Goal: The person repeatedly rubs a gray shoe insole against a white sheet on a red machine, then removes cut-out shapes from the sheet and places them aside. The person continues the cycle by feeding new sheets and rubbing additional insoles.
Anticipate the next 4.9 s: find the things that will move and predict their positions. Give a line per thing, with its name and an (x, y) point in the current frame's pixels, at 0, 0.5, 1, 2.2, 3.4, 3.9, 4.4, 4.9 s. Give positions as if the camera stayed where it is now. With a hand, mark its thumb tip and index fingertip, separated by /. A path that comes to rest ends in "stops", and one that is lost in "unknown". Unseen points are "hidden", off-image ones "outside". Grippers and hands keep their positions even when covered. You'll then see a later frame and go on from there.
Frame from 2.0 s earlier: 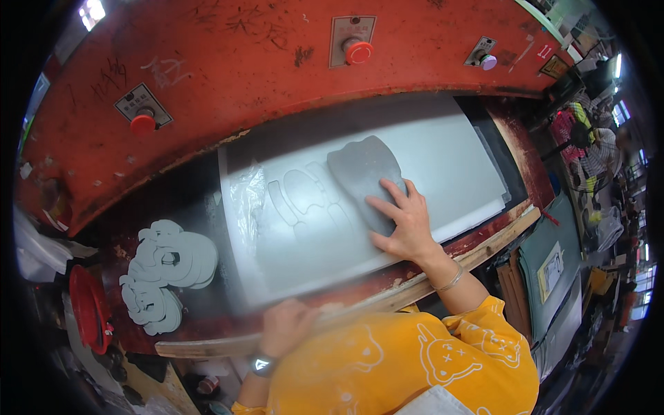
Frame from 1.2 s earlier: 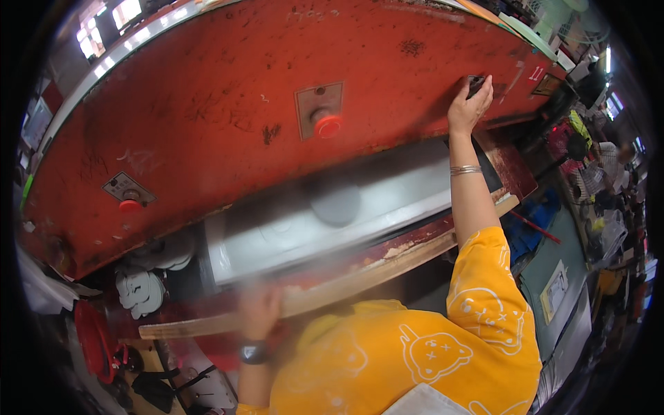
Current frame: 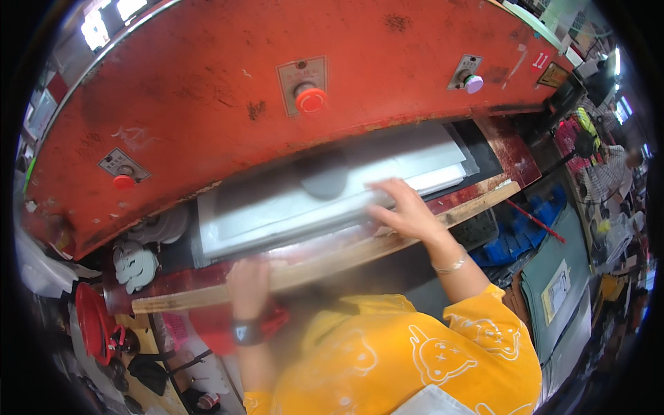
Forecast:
gray insole-shaped cutting die: (323, 171) (344, 206) (396, 201) hidden (463, 282) (481, 255) (485, 233) (485, 233)
sliding press table with wooden edge: (337, 249) (368, 308) (371, 314) (424, 270) (431, 345) (430, 349) (405, 312) (411, 269)
left hand: (266, 267)/(257, 277) (290, 338)/(281, 344) (294, 346)/(287, 351) (304, 319)/(295, 321) (344, 383)/(337, 390) (348, 385)/(343, 392) (327, 345)/(322, 351) (297, 311)/(292, 318)
right hand: (368, 216)/(369, 187) (360, 256)/(354, 215) (402, 245)/(396, 217) (419, 280)/(416, 269) (454, 304)/(456, 270) (469, 274)/(474, 252) (511, 148)/(541, 138) (455, 241)/(455, 238)

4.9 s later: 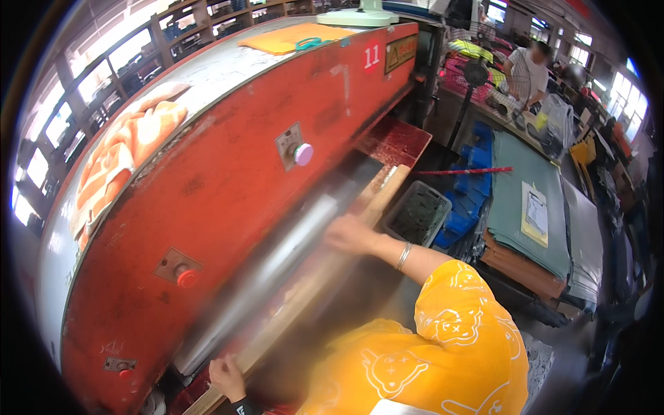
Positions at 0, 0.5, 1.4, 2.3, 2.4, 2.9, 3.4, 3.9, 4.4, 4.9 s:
gray insole-shaped cutting die: (307, 218) (307, 218) (380, 231) (422, 219) stops
large pale gray sheet: (275, 265) (275, 265) (275, 265) (295, 303) (296, 303) (327, 307) (317, 308) stops
sliding press table with wooden edge: (306, 285) (313, 289) (389, 364) stops
bunch of gray U-shaped cut-outs: hidden hidden hidden hidden hidden hidden (420, 278) (320, 236) (392, 319) (384, 324)
left hand: (228, 356)/(229, 364) (237, 360)/(240, 367) outside (252, 410)/(242, 411) (252, 411)/(249, 409) (377, 352)/(371, 338) (414, 278)/(411, 270) (289, 235)/(300, 224) (405, 342)/(408, 314) (378, 336)/(379, 308)
right hand: (327, 240)/(330, 238) (338, 259)/(337, 254) (396, 250)/(384, 224) (401, 231)/(404, 228) (406, 230)/(408, 229) (458, 279)/(441, 267) (467, 259)/(464, 237) (428, 308)/(414, 289) stops

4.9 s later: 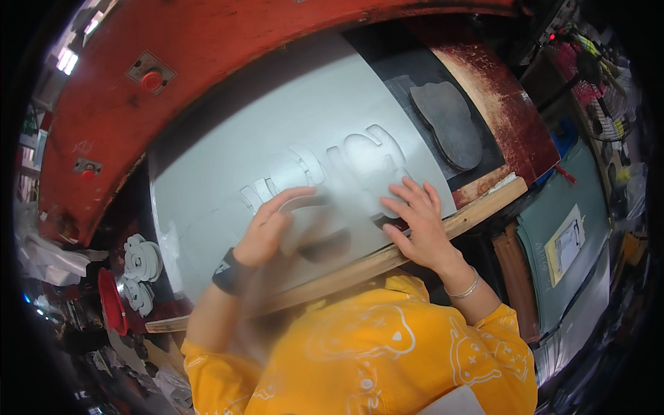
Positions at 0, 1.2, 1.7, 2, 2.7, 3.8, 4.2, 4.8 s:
bunch of gray U-shaped cut-outs: (311, 213) (281, 183) (152, 101) (248, 230) (256, 236) (129, 199) (219, 251) (156, 253)
left hand: (293, 223)/(319, 190) (252, 154)/(268, 171) (142, 110)/(153, 93) (268, 278)/(278, 253) (284, 261)/(286, 232) (158, 233)/(151, 198) (247, 283)/(245, 256) (137, 252)/(154, 220)
right hand: (386, 228)/(383, 196) (327, 247)/(315, 241) (332, 246)/(321, 241) (336, 245)/(323, 240) (335, 250)/(322, 242) (284, 275)/(263, 255) (269, 275)/(252, 258) (237, 286)/(219, 277)

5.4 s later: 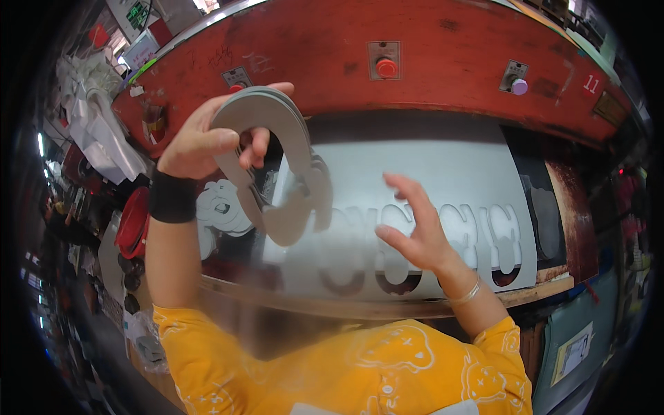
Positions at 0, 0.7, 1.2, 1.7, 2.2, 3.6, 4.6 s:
gray insole-shaped cutting die: (547, 218) (547, 218) (547, 218) (547, 218) (547, 218) (330, 182) (327, 185)
large pale gray sheet: (405, 199) (405, 199) (405, 199) (400, 203) (402, 216) (396, 195) (396, 195)
sliding press table with wooden edge: (373, 298) (373, 298) (373, 298) (373, 298) (373, 298) (373, 298) (366, 285)
bunch of gray U-shaped cut-outs: (272, 156) (253, 202) (213, 203) stops
left hand: (230, 135)/(289, 92) (210, 171)/(234, 172) (213, 219)/(202, 194) (293, 276)/(282, 250) (261, 287)/(248, 263) (312, 245)/(302, 216) (295, 273)/(289, 270)
right hand: (374, 238)/(381, 185) (362, 231)/(356, 202) (396, 227)/(393, 214) (536, 258)/(543, 246) (546, 284)/(548, 276) (321, 212)/(320, 182) (394, 202)/(402, 175)

